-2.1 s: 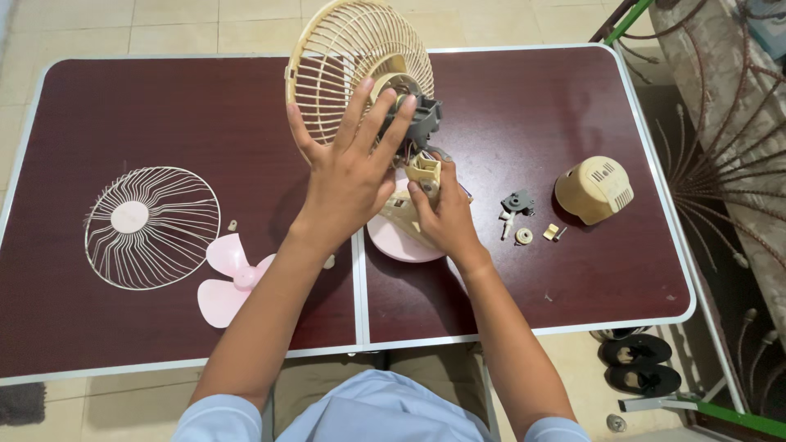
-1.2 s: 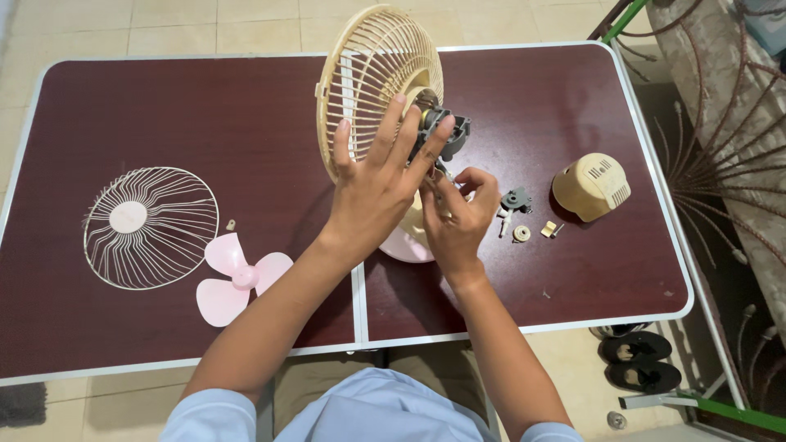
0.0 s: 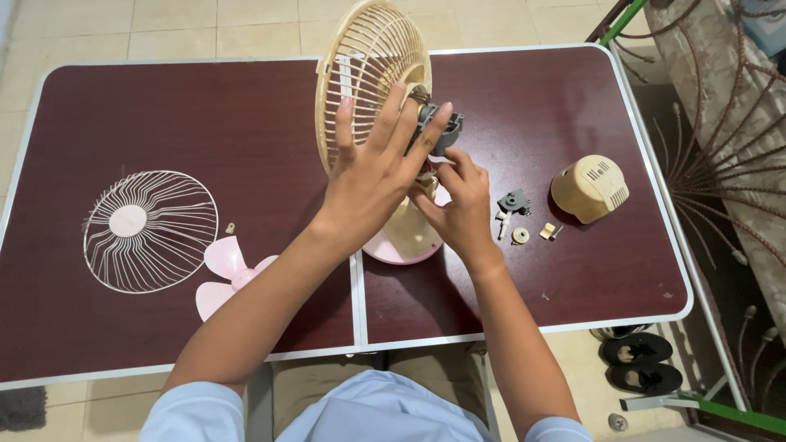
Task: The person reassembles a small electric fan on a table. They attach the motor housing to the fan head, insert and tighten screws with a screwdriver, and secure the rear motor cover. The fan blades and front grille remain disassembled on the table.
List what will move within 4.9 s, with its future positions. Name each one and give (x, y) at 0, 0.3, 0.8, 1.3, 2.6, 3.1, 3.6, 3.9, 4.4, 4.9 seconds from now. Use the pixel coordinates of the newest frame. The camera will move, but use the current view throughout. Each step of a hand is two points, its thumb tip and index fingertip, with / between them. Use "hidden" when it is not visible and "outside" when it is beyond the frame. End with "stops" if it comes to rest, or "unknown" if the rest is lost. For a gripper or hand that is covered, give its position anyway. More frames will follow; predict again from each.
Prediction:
cream desk fan body with rear grille and pink base: (393, 126) (396, 128) (403, 126) (398, 138) (394, 148) (387, 150) (387, 150) (387, 150) (387, 150) (387, 133)
off-white plastic gear with shaft: (322, 263) (322, 263) (322, 263) (322, 263) (322, 263) (322, 263) (322, 262) (352, 263) (458, 216) (456, 179)
left hand: (407, 153)/(448, 104) (419, 155)/(447, 114) (427, 159)/(454, 125) (420, 181)/(449, 152) (341, 221)/(346, 196) (235, 231)/(227, 207) (303, 275)/(304, 262) (329, 275)/(331, 260) (400, 247)/(396, 217) (440, 209)/(443, 157)
right hand: (410, 191)/(426, 167) (415, 188)/(423, 171) (427, 192)/(419, 186) (423, 199)/(446, 185) (421, 210)/(445, 185) (387, 250)/(392, 245) (315, 282)/(304, 248) (343, 284)/(338, 248) (441, 230)/(466, 216) (465, 189)/(465, 179)

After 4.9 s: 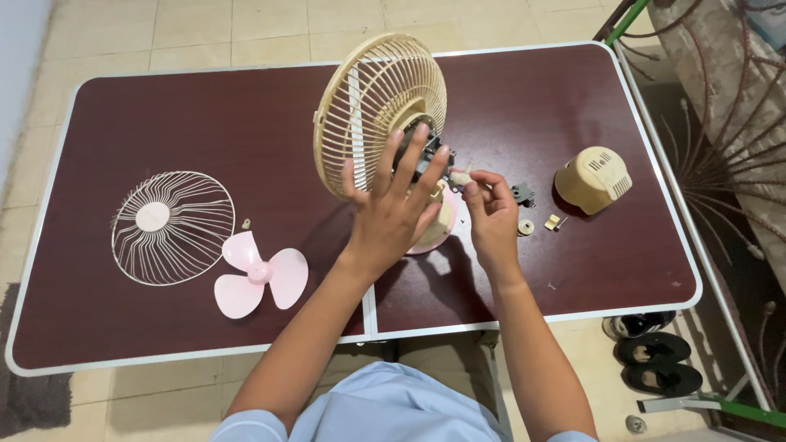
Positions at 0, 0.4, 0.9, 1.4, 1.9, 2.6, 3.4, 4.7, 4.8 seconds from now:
left hand: (444, 204)/(446, 152) (446, 193)/(441, 147) (449, 189)/(440, 149) (453, 184)/(446, 152) (453, 187)/(454, 183) (453, 188)/(448, 178) (450, 189)/(450, 189) (451, 185)/(449, 179) (453, 185)/(449, 179)
right hand: (468, 185)/(468, 176) (468, 185)/(469, 174) (466, 189)/(469, 174) (465, 189)/(469, 176) (463, 190)/(464, 173) (463, 182)/(452, 170) stops

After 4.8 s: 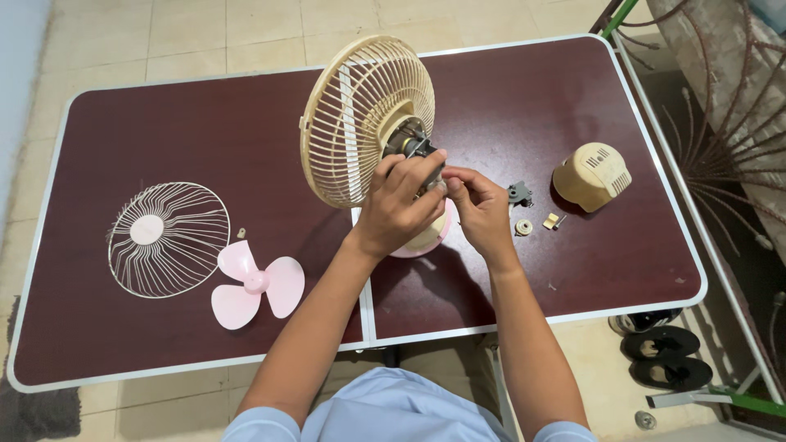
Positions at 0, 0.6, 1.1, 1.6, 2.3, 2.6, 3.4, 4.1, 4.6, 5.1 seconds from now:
cream desk fan body with rear grille and pink base: (386, 140) (382, 140) (372, 136) (357, 140) (345, 168) (343, 181) (341, 185) (338, 193) (353, 209) (351, 218)
off-white plastic gear with shaft: (440, 184) (431, 179) (423, 175) (413, 164) (386, 165) (366, 166) (360, 166) (350, 168) (352, 176) (343, 183)
small metal screw: hidden hidden hidden hidden hidden hidden hidden (496, 193) (406, 196) hidden
left hand: (442, 191)/(437, 186) (435, 193)/(432, 185) (429, 192)/(421, 184) (420, 183)/(401, 158) (393, 174)/(365, 152) (373, 177)/(345, 155) (367, 177)/(343, 156) (357, 176)/(317, 147) (355, 184)/(322, 160) (347, 193)/(334, 182)
right hand: (449, 180)/(441, 172) (444, 181)/(438, 172) (430, 182)/(425, 165) (422, 182)/(424, 151) (401, 227)/(409, 178) (486, 196)/(492, 181) (534, 204)/(538, 200) (496, 194)/(533, 156) (417, 206)/(408, 190) (367, 198)/(363, 186)

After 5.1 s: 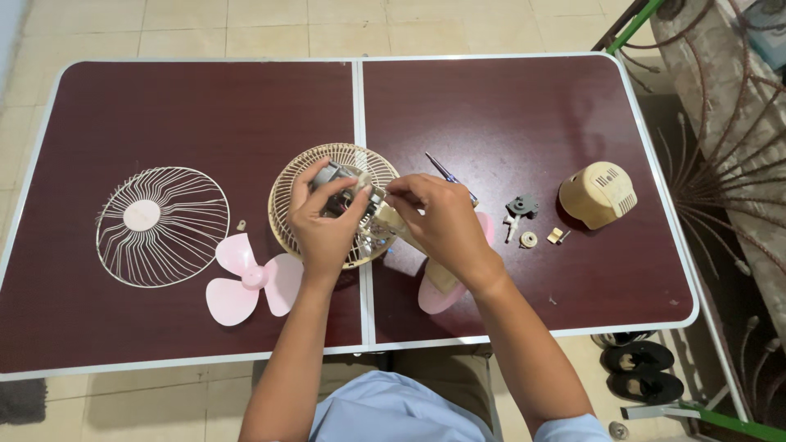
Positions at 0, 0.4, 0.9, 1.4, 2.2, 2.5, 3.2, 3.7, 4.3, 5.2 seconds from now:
small metal screw: hidden hidden hidden hidden hidden hidden (496, 180) (495, 183) (474, 191) (364, 199)
left hand: (367, 191)/(354, 179) (362, 196)/(350, 180) (364, 196)/(352, 182) (366, 196)/(352, 179) (351, 188)/(331, 173) (354, 189)/(331, 175) (360, 200)/(350, 180) (360, 205)/(352, 193) stops
right hand: (391, 199)/(388, 186) (379, 203)/(370, 186) (380, 202)/(373, 194) (395, 188)/(391, 179) (498, 168)/(494, 167) (505, 164)/(501, 163) (498, 184)/(495, 180) (496, 186)/(494, 183) (474, 189)/(476, 187) (365, 204)/(364, 195)

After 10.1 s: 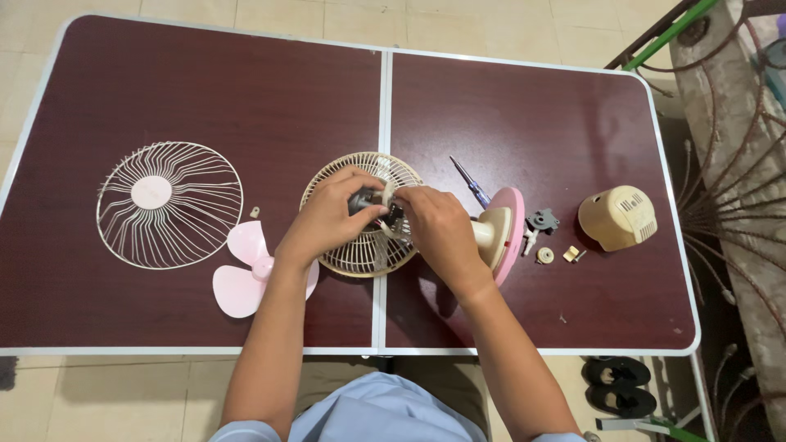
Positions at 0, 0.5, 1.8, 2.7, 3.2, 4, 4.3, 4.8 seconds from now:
blue-handled screwdriver: (472, 183) (472, 183) (472, 183) (513, 143) (444, 205) (437, 208) stops
right hand: (400, 202)/(399, 194) (397, 204)/(400, 193) (524, 160)/(529, 153) (515, 167)/(520, 154) (474, 221)/(469, 205) (464, 225)/(460, 210) stops

